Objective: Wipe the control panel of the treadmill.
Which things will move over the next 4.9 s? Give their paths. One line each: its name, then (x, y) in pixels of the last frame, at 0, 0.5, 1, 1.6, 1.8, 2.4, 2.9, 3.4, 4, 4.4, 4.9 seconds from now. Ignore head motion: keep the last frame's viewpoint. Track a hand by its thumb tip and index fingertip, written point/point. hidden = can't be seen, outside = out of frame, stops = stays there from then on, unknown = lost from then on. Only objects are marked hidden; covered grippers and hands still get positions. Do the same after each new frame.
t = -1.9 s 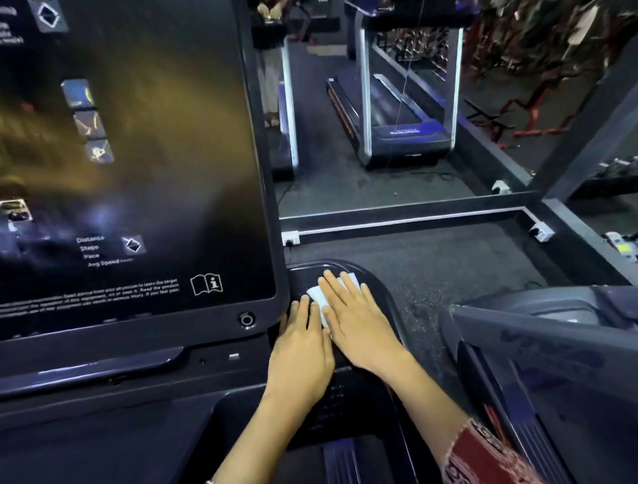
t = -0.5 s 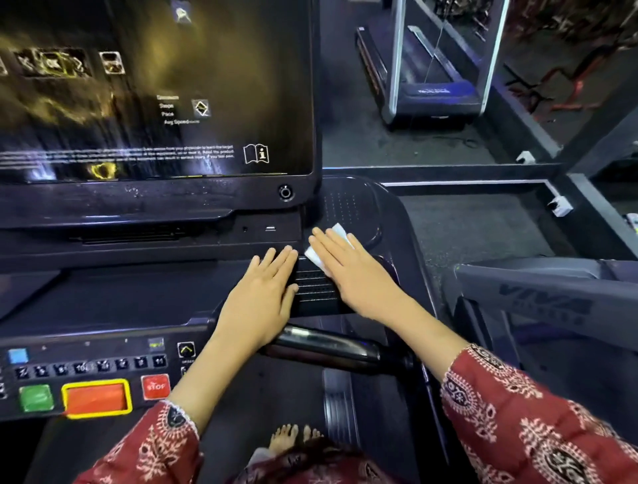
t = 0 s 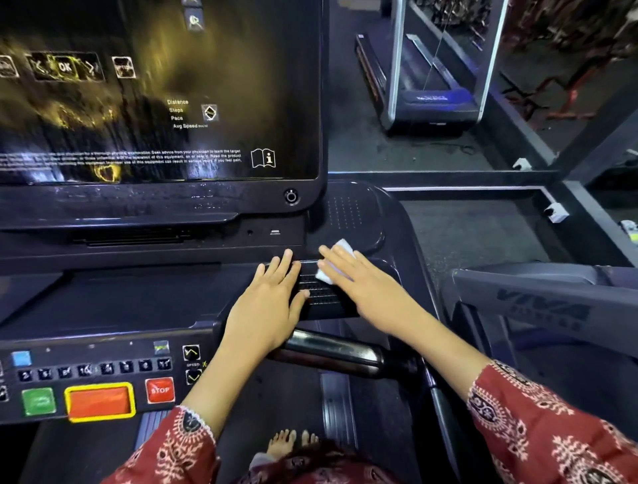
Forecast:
white cleaning wipe: (335, 261) (335, 284) (355, 278) (384, 283) (333, 280) (330, 285) (349, 286) (309, 272) (193, 304) (141, 315) (78, 315)
left hand: (308, 281)/(299, 247) (306, 280)/(299, 247) (307, 283)/(300, 251) (296, 296)/(280, 299) (281, 305)/(260, 317) (244, 307)/(238, 293) (244, 302)/(240, 285) (244, 302)/(237, 286) (117, 318)/(130, 308) (63, 325)/(90, 312) outside/(46, 303)
right hand: (368, 289)/(327, 260) (357, 298)/(328, 298) (377, 320)/(346, 308) (389, 327)/(383, 321) (343, 286)/(337, 286) (356, 294)/(322, 301) (373, 294)/(351, 307) (326, 284)/(296, 278) (169, 311)/(168, 304) (117, 321)/(133, 305) (38, 324)/(48, 327)

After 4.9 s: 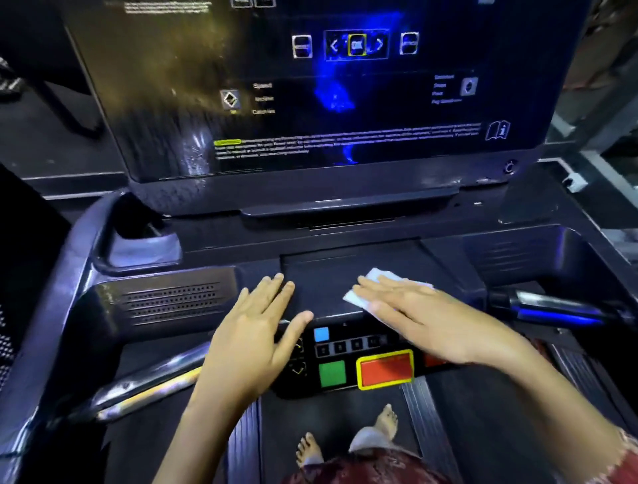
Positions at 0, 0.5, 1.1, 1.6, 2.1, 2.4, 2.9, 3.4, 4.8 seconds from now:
white cleaning wipe: (383, 289) (304, 293) (309, 270) (407, 256) (438, 253) (439, 253) (457, 249) (460, 276) (233, 281)
left hand: (308, 312)/(288, 287) (276, 312)/(264, 265) (293, 292)/(280, 251) (369, 281)/(345, 250) (425, 271)/(404, 242) (428, 268)/(410, 239) (430, 267)/(414, 238) (418, 271)/(404, 241) (171, 301)/(185, 246)
right hand: (358, 300)/(334, 305) (307, 294)/(307, 304) (308, 280)/(291, 270) (407, 264)/(401, 255) (443, 258)/(423, 255) (441, 254)/(421, 256) (458, 253)/(438, 247) (458, 275)/(435, 278) (248, 296)/(234, 303)

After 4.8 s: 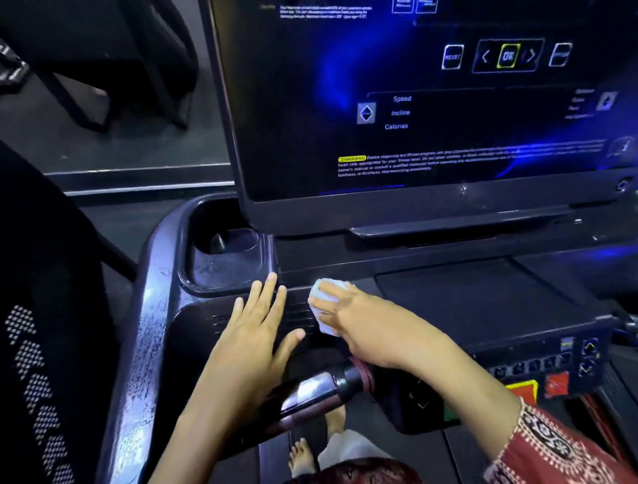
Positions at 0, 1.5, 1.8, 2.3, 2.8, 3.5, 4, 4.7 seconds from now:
white cleaning wipe: (329, 303) (292, 321) (213, 327) (226, 306) (163, 226) (181, 246) (210, 279) (214, 263)
left hand: (296, 334)/(280, 267) (168, 370)/(164, 323) (172, 369)/(163, 319) (177, 351)/(162, 311) (153, 307)/(127, 271) (157, 275)/(137, 240) (165, 297)/(159, 253) (174, 284)/(162, 238)
right hand: (346, 320)/(335, 328) (318, 315)/(303, 327) (247, 335)/(226, 343) (250, 320)/(205, 310) (149, 248)/(161, 230) (177, 282)/(195, 263) (214, 297)/(203, 245) (212, 262)/(209, 248)

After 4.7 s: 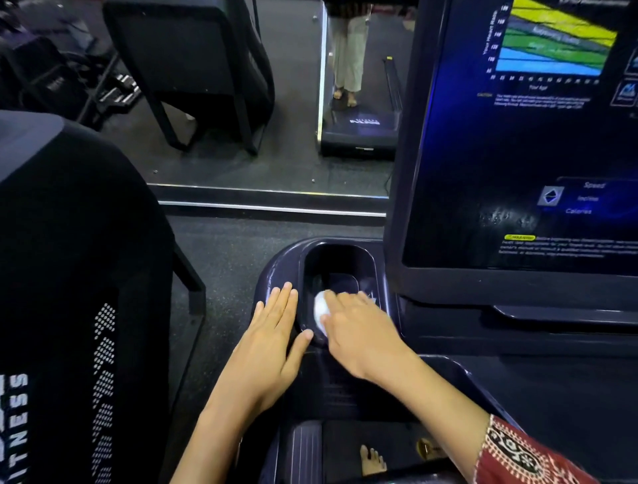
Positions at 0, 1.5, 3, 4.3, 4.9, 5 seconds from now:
white cleaning wipe: (328, 310) (540, 402) outside (559, 286) outside (637, 229)
left hand: (307, 334)/(290, 280) (482, 421)/(480, 363) outside (551, 303)/(530, 246) (523, 267)/(512, 206) (519, 264)/(508, 203)
right hand: (330, 311)/(322, 293) (541, 387)/(550, 403) outside (592, 316)/(552, 277) (630, 234)/outside (626, 260)/(594, 223)

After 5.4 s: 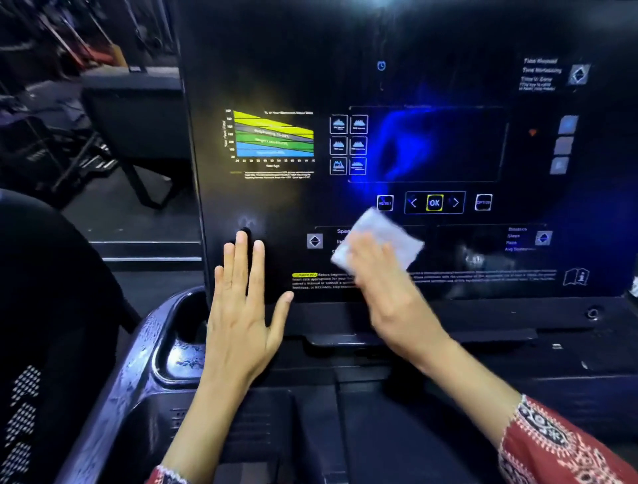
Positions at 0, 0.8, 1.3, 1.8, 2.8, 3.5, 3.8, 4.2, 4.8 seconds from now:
white cleaning wipe: (378, 245) (309, 185) (284, 143) (264, 38) (342, 72) (371, 106) (461, 79) (424, 84) (238, 108)
left hand: (287, 287)/(254, 239) (236, 276)/(205, 225) (233, 219)/(200, 163) (234, 153)/(202, 88) (279, 77)/(253, 4) (323, 140)/(299, 84) (332, 166)/(311, 114) (297, 180)/(273, 136) (243, 190)/(211, 147)
right hand: (374, 273)/(351, 246) (305, 221)/(309, 176) (265, 183)/(274, 139) (249, 75)/(256, 22) (346, 93)/(355, 44) (369, 145)/(374, 97) (434, 104)/(460, 64) (407, 111)/(428, 68) (249, 134)/(238, 91)

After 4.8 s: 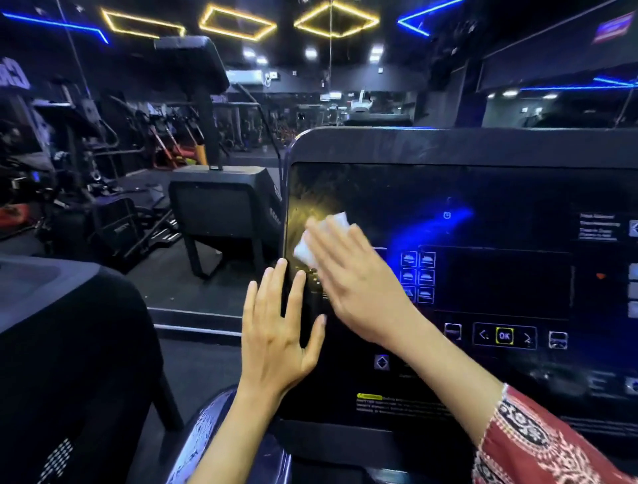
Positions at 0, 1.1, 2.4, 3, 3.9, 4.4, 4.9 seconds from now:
white cleaning wipe: (321, 239) (366, 150) outside (637, 150) outside outside outside
left hand: (318, 307)/(296, 270) (364, 223)/(346, 179) (509, 207)/(486, 160) (616, 220)/(592, 166) (634, 261)/(611, 206) (611, 275)/(595, 222) (603, 288)/(585, 234)
right hand: (329, 261)/(322, 226) (391, 168)/(391, 130) (618, 199)/outside outside outside outside outside

